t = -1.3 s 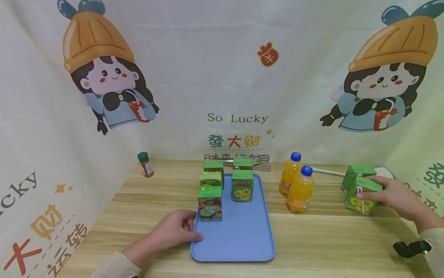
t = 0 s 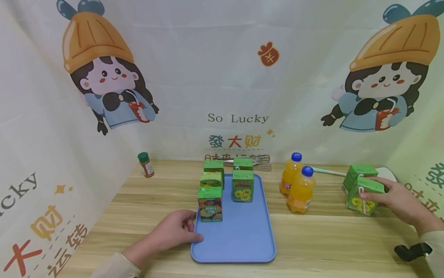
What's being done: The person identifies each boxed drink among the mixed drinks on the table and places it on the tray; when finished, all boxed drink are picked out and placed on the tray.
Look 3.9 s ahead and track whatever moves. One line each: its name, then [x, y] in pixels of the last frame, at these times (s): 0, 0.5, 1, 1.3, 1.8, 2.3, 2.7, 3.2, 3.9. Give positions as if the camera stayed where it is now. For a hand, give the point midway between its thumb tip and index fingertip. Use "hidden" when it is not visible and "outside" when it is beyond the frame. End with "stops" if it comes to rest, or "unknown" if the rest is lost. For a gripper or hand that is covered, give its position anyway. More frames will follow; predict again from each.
green drink carton with yellow flowers: [365, 196] [365, 196] [364, 196] [362, 196] [361, 196] [362, 193] [361, 188] [356, 176] [339, 156]
right hand: [344, 185] [344, 184] [345, 183] [343, 183] [342, 182] [343, 178] [340, 175] [333, 163] [318, 144]

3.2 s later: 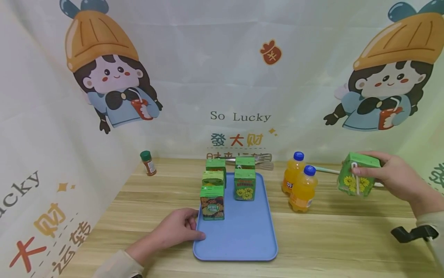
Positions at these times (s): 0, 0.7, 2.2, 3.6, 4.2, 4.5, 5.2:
green drink carton with yellow flowers: [359, 175] [341, 155] [267, 176] [247, 202] stops
right hand: [336, 162] [321, 143] [250, 165] [233, 190] stops

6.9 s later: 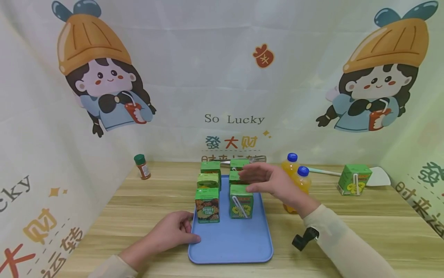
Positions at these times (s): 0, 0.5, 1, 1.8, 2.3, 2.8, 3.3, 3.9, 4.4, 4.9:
right hand: [238, 175] [251, 161] [272, 149] [308, 154] [319, 158] [325, 165] [325, 171] [327, 173] stops

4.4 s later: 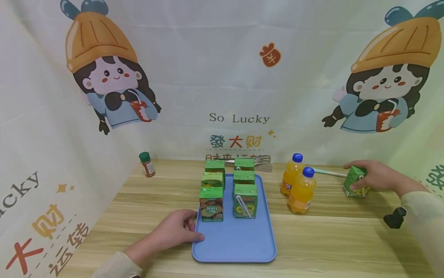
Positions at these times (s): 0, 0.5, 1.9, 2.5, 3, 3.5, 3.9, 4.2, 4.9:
green drink carton with yellow flowers: [357, 181] [357, 181] [357, 182] [356, 182] [356, 184] [352, 182] [350, 176] [349, 173] [340, 171]
right hand: [333, 175] [334, 172] [339, 170] [336, 171] [336, 170] [333, 168] [330, 163] [328, 160] [322, 158]

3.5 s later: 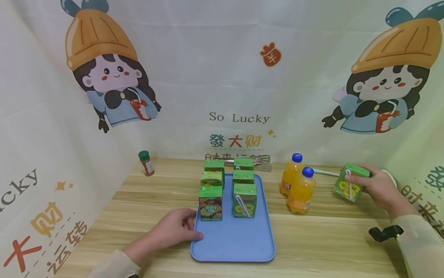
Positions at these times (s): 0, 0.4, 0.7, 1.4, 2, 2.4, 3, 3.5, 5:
green drink carton with yellow flowers: [352, 182] [350, 176] [348, 173] [340, 171] [324, 178] [298, 191] [270, 205] [255, 216] [248, 221]
right hand: [332, 169] [329, 164] [328, 160] [321, 158] [305, 165] [279, 178] [253, 193] [239, 204] [233, 207]

